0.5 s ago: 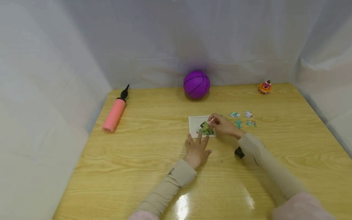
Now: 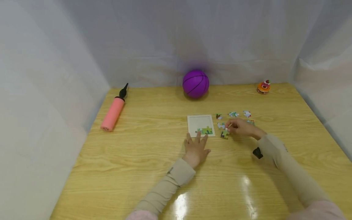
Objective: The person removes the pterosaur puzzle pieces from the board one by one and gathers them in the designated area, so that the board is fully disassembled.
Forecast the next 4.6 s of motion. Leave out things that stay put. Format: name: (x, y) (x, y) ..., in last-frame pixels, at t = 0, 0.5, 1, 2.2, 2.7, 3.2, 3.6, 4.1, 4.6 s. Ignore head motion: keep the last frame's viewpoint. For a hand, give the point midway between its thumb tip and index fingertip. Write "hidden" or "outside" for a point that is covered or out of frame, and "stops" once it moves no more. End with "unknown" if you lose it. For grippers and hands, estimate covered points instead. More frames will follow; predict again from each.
light green and blue puzzle piece: (202, 131) (202, 131) (202, 131) (201, 131) (201, 130) (220, 132) (236, 136) (239, 136) (239, 136)
right hand: (220, 129) (217, 132) (216, 131) (199, 130) (199, 129) (218, 129) (232, 135) (234, 135) (228, 131)

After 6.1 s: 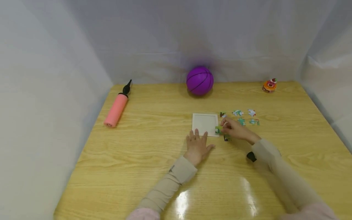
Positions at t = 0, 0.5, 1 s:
bright green leafy corner puzzle piece: (219, 130) (256, 133) (259, 133)
right hand: (216, 128) (251, 130) (254, 131)

